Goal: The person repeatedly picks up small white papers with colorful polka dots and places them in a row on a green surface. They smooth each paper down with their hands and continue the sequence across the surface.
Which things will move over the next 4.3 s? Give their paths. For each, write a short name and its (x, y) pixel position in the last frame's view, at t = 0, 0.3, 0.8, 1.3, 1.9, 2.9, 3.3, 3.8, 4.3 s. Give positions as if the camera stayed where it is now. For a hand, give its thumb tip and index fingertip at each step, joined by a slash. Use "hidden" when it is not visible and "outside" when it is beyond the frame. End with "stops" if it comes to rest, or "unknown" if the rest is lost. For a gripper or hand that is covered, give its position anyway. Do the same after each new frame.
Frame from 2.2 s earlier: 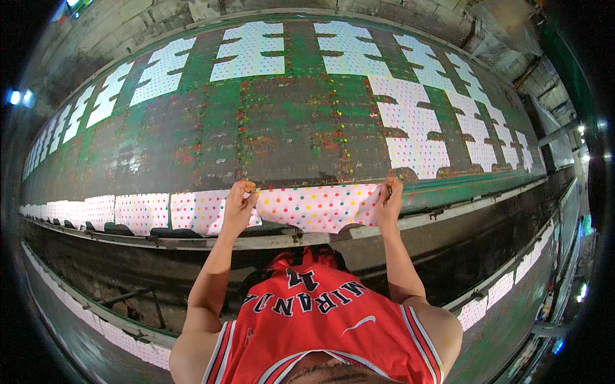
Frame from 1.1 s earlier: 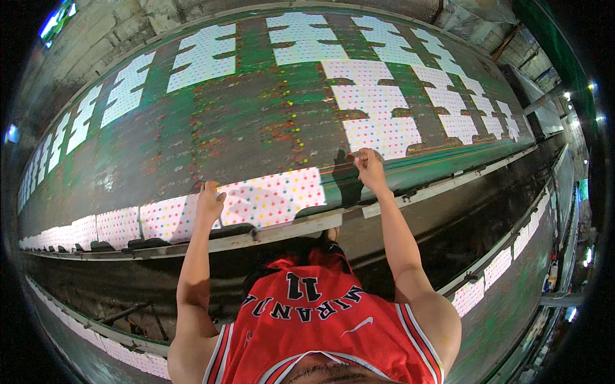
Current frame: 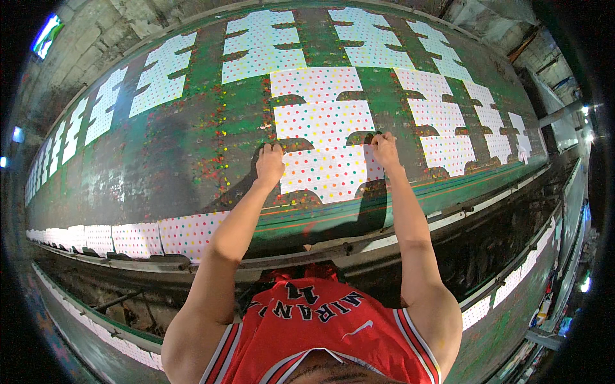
white polka-dot piece: (325, 173) (328, 181) (319, 217) (325, 129) (325, 121) stops
white polka-dot piece: (316, 83) (316, 83) (316, 83) (316, 83) (316, 83) (314, 86) (322, 78) (313, 182) (301, 235)
left hand: (277, 158)/(278, 153) (286, 180)/(286, 178) (263, 192)/(262, 189) (268, 119)/(268, 117) (268, 114)/(270, 111) (265, 81)/(267, 78) (272, 101)/(272, 99) (237, 187)/(238, 184) (238, 207)/(237, 205)
right hand: (374, 147)/(374, 143) (377, 159)/(378, 156) (396, 186)/(400, 182) (370, 110)/(372, 108) (361, 105)/(362, 103) (349, 73)/(350, 70) (365, 89)/(364, 81) (369, 170)/(372, 168) (351, 196)/(354, 187)

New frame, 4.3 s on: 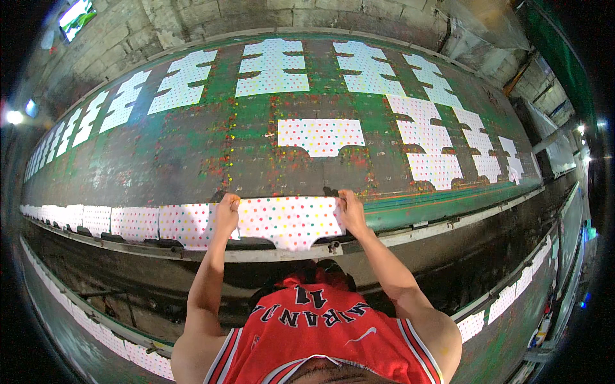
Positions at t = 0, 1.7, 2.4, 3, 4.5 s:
white polka-dot piece: (321, 134) (318, 137) (324, 142) (378, 194) (388, 209)
left hand: (236, 202)/(236, 200) (329, 161)/(327, 160) (324, 133)/(328, 112) (364, 194)/(365, 186) (418, 139)/(420, 138)
right hand: (340, 200)/(343, 192) (357, 128)/(357, 126) (352, 134)/(354, 129) (414, 163)/(416, 160) (436, 132)/(433, 128)

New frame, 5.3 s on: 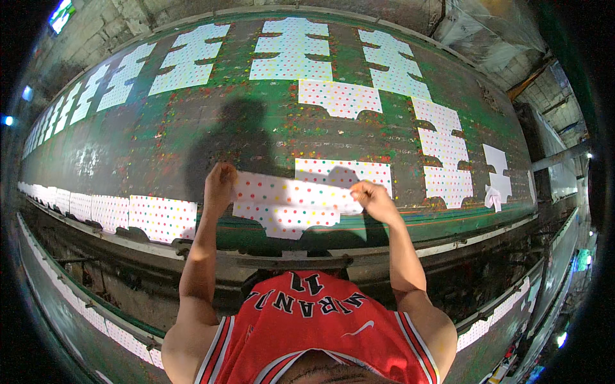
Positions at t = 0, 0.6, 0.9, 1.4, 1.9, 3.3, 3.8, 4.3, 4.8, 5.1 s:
white polka-dot piece: (292, 194) (287, 207) (287, 206) (284, 211) (249, 194) (234, 219) stops
white polka-dot piece: (346, 176) (346, 176) (346, 176) (346, 176) (346, 176) (344, 183) (357, 186) (357, 161) (342, 101) (341, 99)
left hand: (232, 171)/(233, 171) (239, 177)/(240, 175) (240, 175)/(238, 174) (230, 197)/(231, 195) (187, 191)/(186, 187) (288, 157)/(284, 153) (307, 174)/(304, 174) (300, 138)/(300, 137) (290, 87)/(290, 84) (291, 82)/(291, 82)
right hand: (353, 193)/(351, 192) (337, 197)/(336, 196) (337, 193)/(336, 190) (335, 190)/(334, 185) (320, 193)/(322, 191) (386, 169)/(387, 168) (381, 167)/(380, 160) (388, 157)/(387, 155) (376, 93)/(376, 92) (372, 93)/(374, 92)

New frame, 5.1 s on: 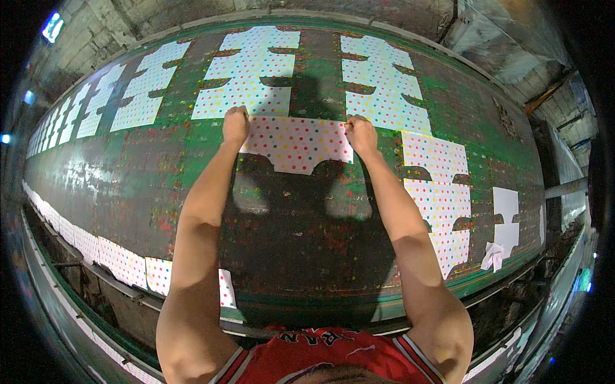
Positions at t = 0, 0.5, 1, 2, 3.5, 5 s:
white polka-dot piece: (296, 142) (305, 159) (301, 307) (296, 303) stops
white polka-dot piece: (451, 250) (451, 250) (451, 250) (451, 250) (441, 254) (444, 200)
left hand: (243, 116)/(245, 115) (252, 169)/(248, 173) (220, 273)/(220, 274) (239, 256)/(232, 249) (408, 257)/(411, 256) (399, 168)/(397, 167)
right hand: (348, 126)/(350, 124) (347, 123)/(346, 121) (387, 269)/(389, 268) (361, 264)/(368, 251) (456, 223)/(458, 216) (472, 178)/(471, 177)

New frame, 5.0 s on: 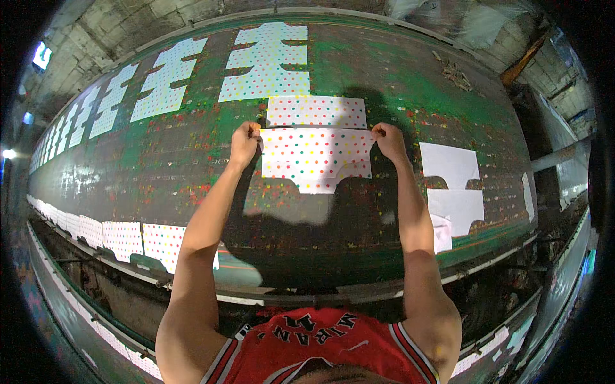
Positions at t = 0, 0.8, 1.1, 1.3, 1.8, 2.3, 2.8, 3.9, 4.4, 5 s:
white polka-dot piece: (316, 156) (317, 162) (317, 162) (317, 162) (317, 162) (317, 162) (317, 162) (320, 171) (290, 230) (280, 270)
white polka-dot piece: (316, 111) (316, 117) (320, 112) (313, 116) (278, 258) (274, 276) stops
left hand: (257, 130)/(258, 130) (266, 101)/(265, 98) (268, 107)/(268, 106) (247, 125)/(247, 123) (211, 233)/(205, 223) (220, 240)/(212, 225) (231, 197)/(228, 189) (268, 177)/(268, 178) (215, 220)/(213, 217) (218, 243)/(215, 237)
right hand: (374, 132)/(374, 132) (359, 103)/(360, 102) (363, 99)/(363, 96) (372, 112)/(374, 109) (353, 235)/(355, 227) (340, 238)/(344, 229) (367, 208)/(369, 203) (366, 153)/(367, 152) (364, 217)/(370, 211) (340, 246)/(345, 237)

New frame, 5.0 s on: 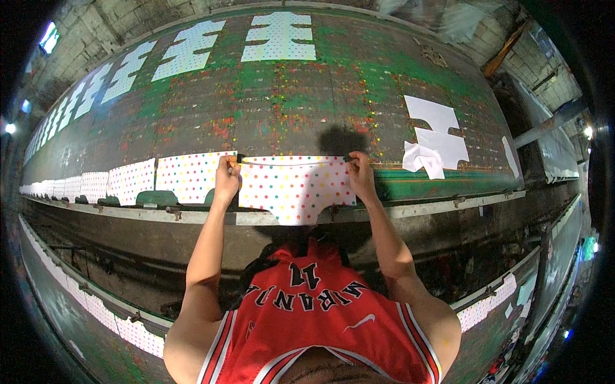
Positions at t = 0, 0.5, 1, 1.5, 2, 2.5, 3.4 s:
left hand: (237, 165)/(235, 159) (239, 165)/(238, 159) (236, 160)/(235, 156) (251, 177)/(237, 163) (246, 182)/(247, 166) (246, 180)/(245, 170) (251, 170)/(249, 164)
right hand: (349, 162)/(352, 154) (343, 162)/(345, 153) (339, 158)/(342, 149) (331, 170)/(341, 150) (336, 178)/(337, 161) (336, 181)/(338, 163) (340, 181)/(341, 166)

